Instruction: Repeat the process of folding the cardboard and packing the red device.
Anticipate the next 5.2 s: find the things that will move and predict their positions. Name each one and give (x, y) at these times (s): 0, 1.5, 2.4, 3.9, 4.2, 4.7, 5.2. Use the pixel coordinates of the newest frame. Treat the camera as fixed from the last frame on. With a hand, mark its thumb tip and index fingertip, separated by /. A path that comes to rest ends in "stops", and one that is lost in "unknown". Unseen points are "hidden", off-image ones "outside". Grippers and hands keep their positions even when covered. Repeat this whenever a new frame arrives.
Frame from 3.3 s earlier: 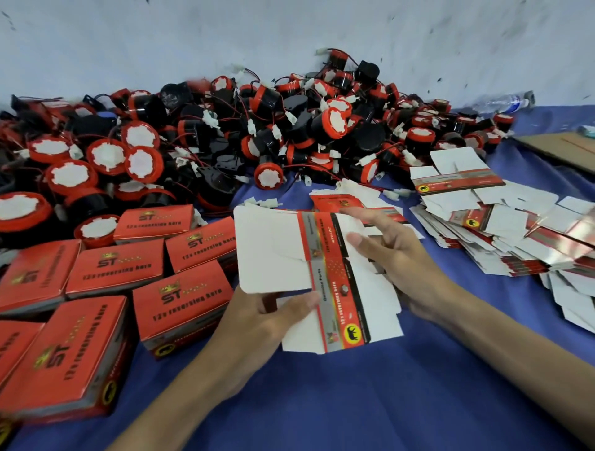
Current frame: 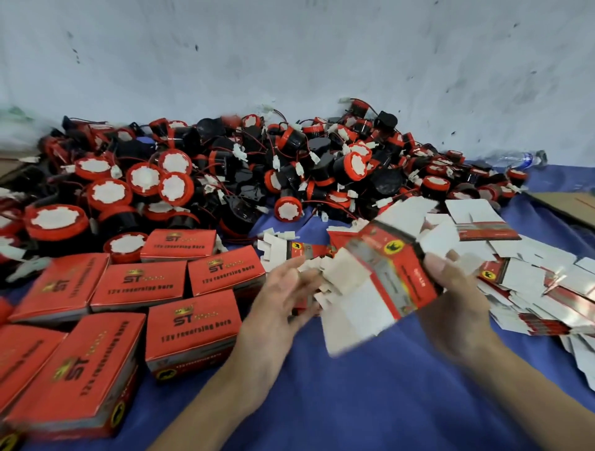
red and white cardboard horn box: (390, 272) hidden hidden (317, 340) (320, 344) (330, 355) (326, 344)

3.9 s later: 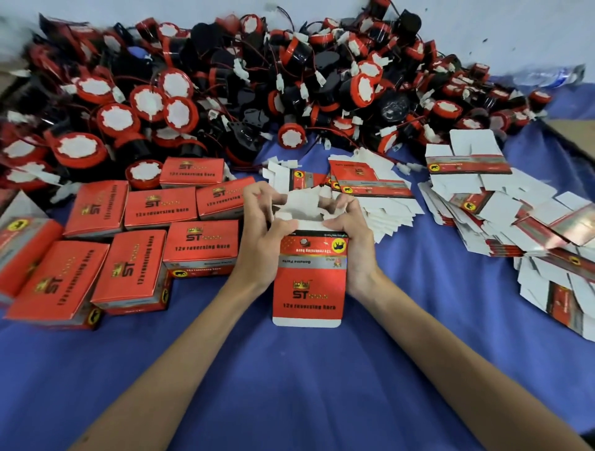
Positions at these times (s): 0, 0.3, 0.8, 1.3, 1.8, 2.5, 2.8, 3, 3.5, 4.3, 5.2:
red and white cardboard horn box: (311, 256) (314, 258) (321, 267) (319, 258) (319, 257) (323, 267) (323, 271) (322, 263) (323, 265) (320, 259) (319, 265)
left hand: (292, 218)/(278, 199) (291, 223)/(292, 202) (303, 224)/(319, 222) (296, 218)/(303, 202) (298, 218)/(317, 221) (302, 222)/(320, 219) (308, 226)/(322, 224) (300, 221)/(317, 216) (301, 223)/(317, 224) (310, 219)/(311, 218) (310, 221)/(321, 234)
right hand: (321, 224)/(335, 210) (325, 228)/(329, 201) (325, 226)/(309, 203) (313, 210)/(305, 191) (316, 216)/(303, 202) (322, 221)/(307, 215) (324, 223)/(307, 220) (316, 223)/(308, 206) (316, 224)/(301, 217) (323, 218)/(313, 216) (326, 221)/(326, 225)

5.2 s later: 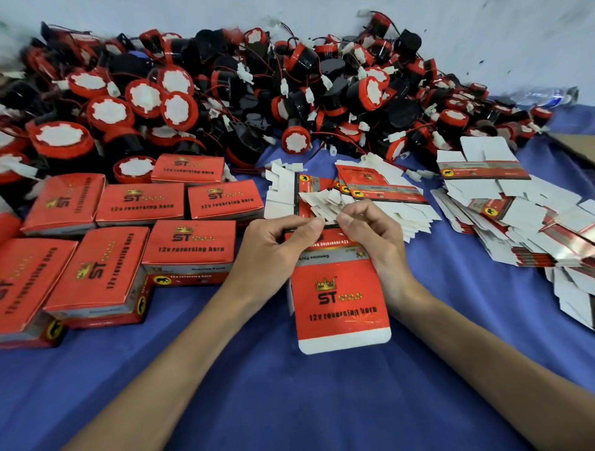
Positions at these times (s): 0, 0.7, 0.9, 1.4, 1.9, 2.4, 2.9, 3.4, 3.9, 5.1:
red and white cardboard horn box: (333, 270) (302, 233) (321, 231) (310, 221) (332, 218) (334, 220) (336, 223) (310, 209) (309, 207) (305, 229)
red and black reversing horn: (297, 139) (297, 139) (297, 139) (297, 139) (297, 139) (297, 139) (297, 139) (289, 136) (289, 135) (320, 198)
left hand: (323, 218)/(337, 232) (278, 202)/(305, 206) (285, 183)/(325, 203) (318, 231)/(323, 207) (324, 239)/(319, 202) (345, 261)/(318, 202) (347, 254)/(321, 201) (320, 240)/(291, 200) (323, 238)/(291, 198) (332, 250)/(305, 210)
right hand: (341, 218)/(340, 224) (333, 222)/(327, 172) (329, 224)/(325, 188) (308, 247)/(322, 189) (331, 227)/(335, 181) (331, 228)/(322, 207) (323, 234)/(317, 208) (283, 151)/(295, 120) (273, 140)/(285, 110) (307, 235)/(288, 179)

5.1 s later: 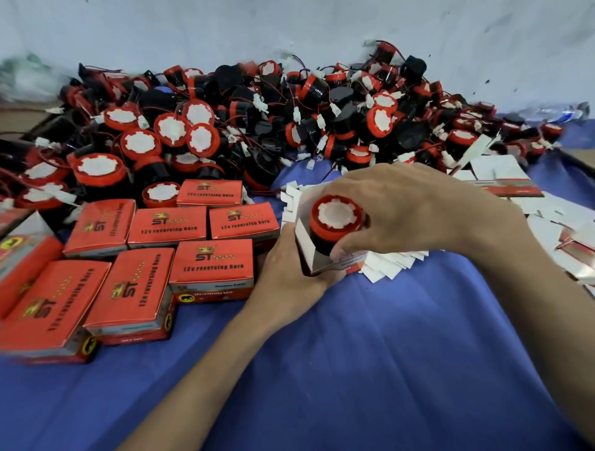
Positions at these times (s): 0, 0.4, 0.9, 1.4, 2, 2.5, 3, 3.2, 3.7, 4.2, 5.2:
red and white cardboard horn box: (321, 249) (315, 235) (333, 239) (319, 248) (314, 235) (322, 238) (317, 240) (313, 231) (328, 245) (333, 249) (344, 252)
red and black reversing horn: (336, 221) (316, 237) (328, 251) hidden hidden hidden hidden hidden hidden hidden hidden
left hand: (346, 270)/(321, 231) (343, 267)/(316, 230) (338, 249)/(318, 237) (346, 258)/(326, 233) (338, 269)/(332, 246) (353, 259)/(327, 229) (362, 283)/(326, 233) (351, 276)/(326, 237) (332, 239)/(316, 227) (339, 261)/(326, 228) (341, 263)/(336, 238)
right hand: (324, 256)/(304, 203) (325, 245)/(306, 240) (387, 234)/(373, 228) (304, 210)/(301, 216) (308, 251)/(317, 250) (310, 251)/(307, 261) (310, 253)/(317, 255) (325, 266)/(333, 282) (364, 250)/(344, 245) (348, 243)/(339, 228) (355, 274)/(354, 247)

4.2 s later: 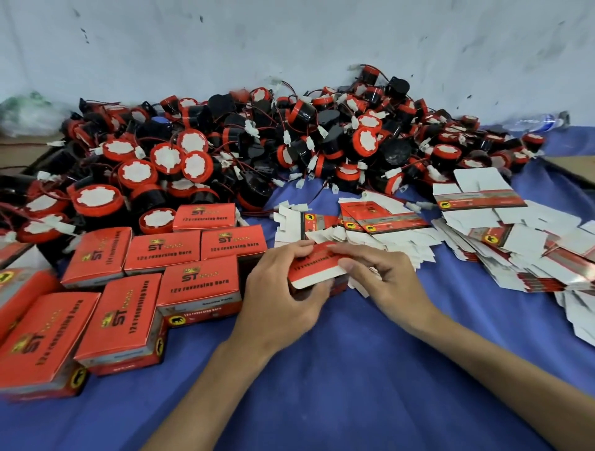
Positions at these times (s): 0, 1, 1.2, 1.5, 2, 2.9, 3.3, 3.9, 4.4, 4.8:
red and white cardboard horn box: (318, 268) (330, 270) (338, 274) (335, 277) (337, 276) (291, 294) stops
red and white cardboard horn box: (383, 219) (383, 219) (383, 219) (383, 219) (371, 216) (374, 164) (349, 190) (335, 249) (335, 181) (323, 215)
left hand: (329, 278)/(316, 246) (331, 280)/(327, 255) (335, 283)/(334, 258) (323, 287)/(333, 261) (321, 292)/(350, 268) (343, 237)/(331, 223) (294, 190)/(294, 180) (318, 232)/(319, 205) (278, 187)/(248, 153) (342, 239)/(310, 178)
right hand: (337, 260)/(328, 246) (346, 290)/(344, 263) (355, 300)/(354, 269) (386, 275)/(375, 294) (368, 223)/(380, 229) (406, 116)/(397, 114) (369, 154)/(373, 135) (313, 257)/(282, 185) (322, 203)/(341, 104) (316, 197)/(312, 153)

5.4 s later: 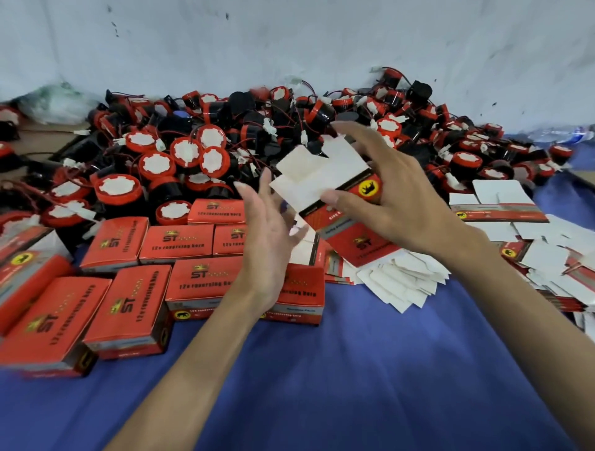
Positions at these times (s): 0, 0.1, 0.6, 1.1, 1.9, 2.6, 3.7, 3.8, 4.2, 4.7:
red and white cardboard horn box: (342, 206) (338, 203) (342, 215) (332, 235) (334, 233) (352, 223) (330, 236) (330, 240) (327, 241) (317, 207)
left hand: (250, 169)/(288, 158) (293, 186)/(283, 155) (302, 191)/(315, 195) (293, 196)/(283, 176) (303, 208)/(279, 185) (343, 213)/(324, 168) (294, 195)/(292, 195) (297, 197)/(302, 202) (297, 195)/(312, 205) (257, 178)/(299, 185)
right hand: (319, 187)/(330, 123) (321, 182)/(329, 133) (337, 145)/(325, 143) (342, 179)/(341, 154) (337, 191)/(320, 179) (338, 173)/(334, 186) (322, 178)/(317, 186) (319, 181)/(321, 207) (321, 182)/(342, 217) (335, 160)/(307, 156)

